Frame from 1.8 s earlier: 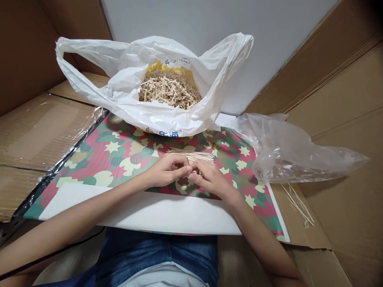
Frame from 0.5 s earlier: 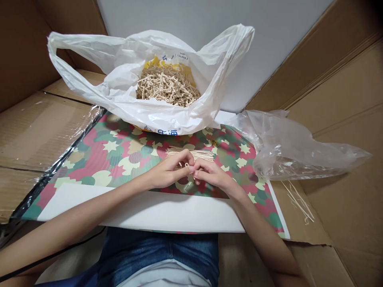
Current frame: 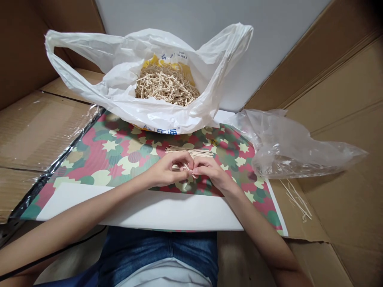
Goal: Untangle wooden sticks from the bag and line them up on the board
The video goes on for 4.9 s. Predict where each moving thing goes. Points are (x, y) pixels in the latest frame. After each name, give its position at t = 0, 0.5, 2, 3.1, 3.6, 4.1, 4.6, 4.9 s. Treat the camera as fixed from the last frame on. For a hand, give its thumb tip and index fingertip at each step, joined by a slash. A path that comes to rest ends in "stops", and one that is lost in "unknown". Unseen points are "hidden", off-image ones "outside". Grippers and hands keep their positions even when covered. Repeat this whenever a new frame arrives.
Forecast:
thin beige stick: (189, 170) (186, 173) (191, 179) (189, 176) (188, 169) (188, 160) (178, 128) hidden
left hand: (193, 175)/(192, 172) (187, 178)/(187, 176) (191, 176)/(184, 181) (186, 173)/(172, 179) (184, 167)/(183, 168) (183, 161)/(182, 163) (163, 121)/(169, 118) (151, 84)/(149, 80)
right hand: (193, 171)/(197, 176) (192, 174)/(194, 178) (191, 180)/(196, 185) (195, 178)/(202, 185) (192, 171)/(194, 179) (203, 151)/(198, 159) (199, 151)/(198, 159) (203, 154)/(200, 152)

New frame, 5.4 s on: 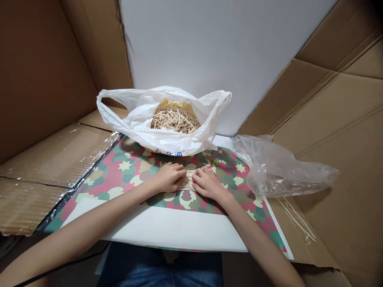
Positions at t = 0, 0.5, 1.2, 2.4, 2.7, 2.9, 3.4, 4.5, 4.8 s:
thin beige stick: hidden hidden (189, 180) (196, 189) (194, 187) (192, 178) (194, 177) (189, 189) (189, 190)
left hand: (183, 179)/(181, 180) (184, 177)/(183, 179) (192, 175)/(191, 176) (193, 176)/(194, 178) (193, 175)/(192, 176) (188, 168)/(186, 168) (193, 178)/(191, 180) (190, 189)/(186, 193) (188, 192)/(184, 195)
right hand: (194, 182)/(195, 184) (196, 179)/(196, 180) (196, 180)/(197, 184) (193, 181)/(195, 183) (194, 180)/(194, 182) (194, 182)/(196, 186) (198, 175)/(200, 180) (191, 191)/(192, 196) (190, 191)/(190, 195)

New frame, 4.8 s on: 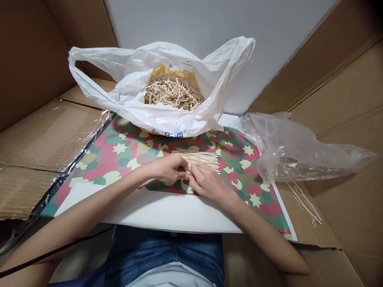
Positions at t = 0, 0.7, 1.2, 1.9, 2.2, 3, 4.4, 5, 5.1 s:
thin beige stick: (190, 175) (190, 175) (196, 167) (196, 169) (199, 169) (197, 165) stops
left hand: (189, 177)/(184, 179) (189, 176)/(185, 179) (196, 167)/(193, 166) (196, 168)/(194, 171) (193, 167)/(195, 166) (192, 166)/(190, 169) (189, 159)/(187, 159) (193, 161)/(191, 161) (193, 161)/(191, 161)
right hand: (191, 176)/(191, 180) (190, 176)/(194, 179) (195, 167)/(199, 170) (196, 167)/(200, 174) (199, 166)/(203, 174) (205, 157)/(200, 166) (199, 165)/(202, 170) (197, 163)/(196, 170) (199, 163)/(200, 171)

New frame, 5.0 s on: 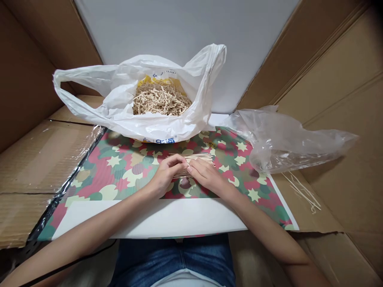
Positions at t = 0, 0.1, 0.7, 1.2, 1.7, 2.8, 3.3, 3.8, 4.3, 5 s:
thin beige stick: (187, 167) (189, 166) (189, 177) (191, 174) (191, 170) hidden hidden hidden hidden hidden
left hand: (186, 165)/(184, 166) (186, 165)/(184, 165) (191, 173)/(184, 185) (185, 168)/(178, 181) (186, 167)/(184, 172) (166, 154)/(167, 157) (174, 171)/(171, 173) (174, 168)/(172, 169) (182, 171)/(182, 171) (187, 173)/(186, 172)
right hand: (190, 166)/(190, 174) (192, 166)/(194, 174) (194, 177)/(199, 187) (200, 173)/(205, 184) (198, 170)/(198, 172) (199, 159)/(199, 162) (197, 164)/(198, 168) (192, 172)/(193, 174) (194, 168)/(195, 173) (189, 174)/(191, 177)

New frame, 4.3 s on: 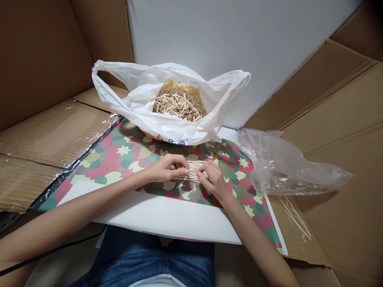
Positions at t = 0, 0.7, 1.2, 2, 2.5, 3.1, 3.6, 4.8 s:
thin beige stick: (193, 171) (192, 175) (195, 181) (191, 172) (195, 174) (193, 176) (189, 177) (194, 179)
left hand: (189, 172)/(188, 172) (194, 175)/(192, 174) (195, 173)/(192, 173) (188, 162)/(185, 161) (194, 178)/(192, 177) (197, 177)/(191, 178) (190, 182)/(185, 184) (196, 178)/(191, 176)
right hand: (200, 172)/(200, 177) (194, 176)/(195, 180) (193, 177)/(195, 179) (193, 176)/(196, 180) (196, 173)/(198, 177) (196, 179)/(195, 183) (191, 181)/(190, 186) (195, 177)/(197, 182)

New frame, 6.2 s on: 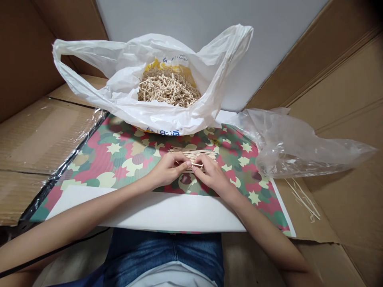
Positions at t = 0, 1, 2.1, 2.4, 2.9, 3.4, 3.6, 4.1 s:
left hand: (194, 163)/(192, 170) (190, 170)/(190, 170) (190, 162)/(188, 166) (190, 165)/(188, 169) (189, 161)/(187, 164) (191, 168)/(187, 170) (193, 169)/(186, 177) (190, 166)/(181, 174)
right hand: (194, 167)/(194, 167) (193, 170)/(196, 172) (194, 164)/(194, 167) (195, 169)/(199, 172) (199, 166)/(200, 171) (199, 166)/(202, 173) (197, 167)/(200, 174) (196, 172)/(201, 179)

